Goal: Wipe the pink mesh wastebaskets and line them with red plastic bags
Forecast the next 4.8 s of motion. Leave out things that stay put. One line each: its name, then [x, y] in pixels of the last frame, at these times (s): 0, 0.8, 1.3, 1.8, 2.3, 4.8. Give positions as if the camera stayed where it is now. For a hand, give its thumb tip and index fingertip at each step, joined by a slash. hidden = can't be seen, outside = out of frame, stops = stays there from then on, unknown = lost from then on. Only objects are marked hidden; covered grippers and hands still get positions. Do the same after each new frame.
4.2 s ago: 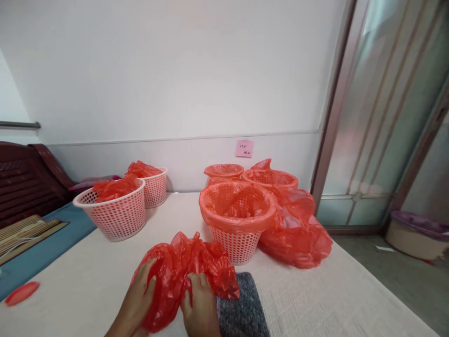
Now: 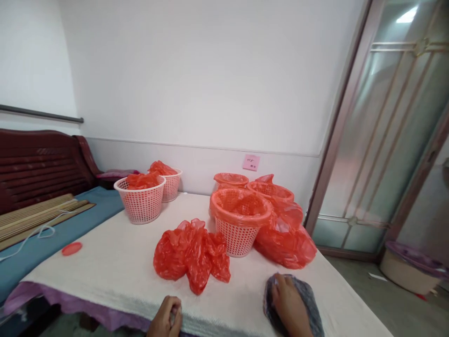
crumpled red plastic bag: [192, 254] [192, 252] [183, 254] [180, 249] [180, 248] [189, 239]
gray cleaning cloth: [293, 305] [286, 281] stops
right hand: [278, 286]/[274, 279] [215, 257]/[214, 252] [202, 242]/[200, 245] [193, 267]/[191, 265] [200, 229]/[200, 219] [224, 267]/[219, 271]

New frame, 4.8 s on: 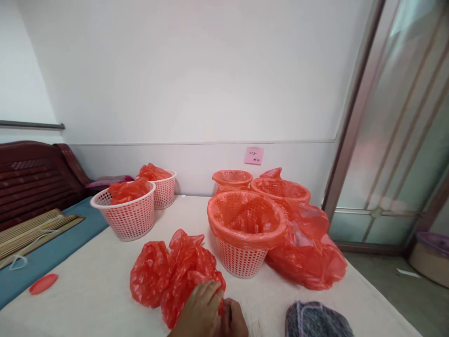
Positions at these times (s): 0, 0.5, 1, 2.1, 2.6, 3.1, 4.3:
crumpled red plastic bag: [177, 273] [156, 269] stops
pink mesh wastebasket: [245, 253] [245, 253] [245, 259] [247, 291] [249, 304] [236, 331] outside
red plastic liner bag: [247, 218] [247, 218] [245, 222] [252, 250] [254, 269] [235, 262] [249, 264]
left hand: [209, 311]/[219, 289] [217, 242]/[218, 249] [223, 227]/[223, 230] [210, 250]/[209, 258] [207, 276]/[209, 283] [200, 292]/[187, 288] [220, 211]/[216, 206]

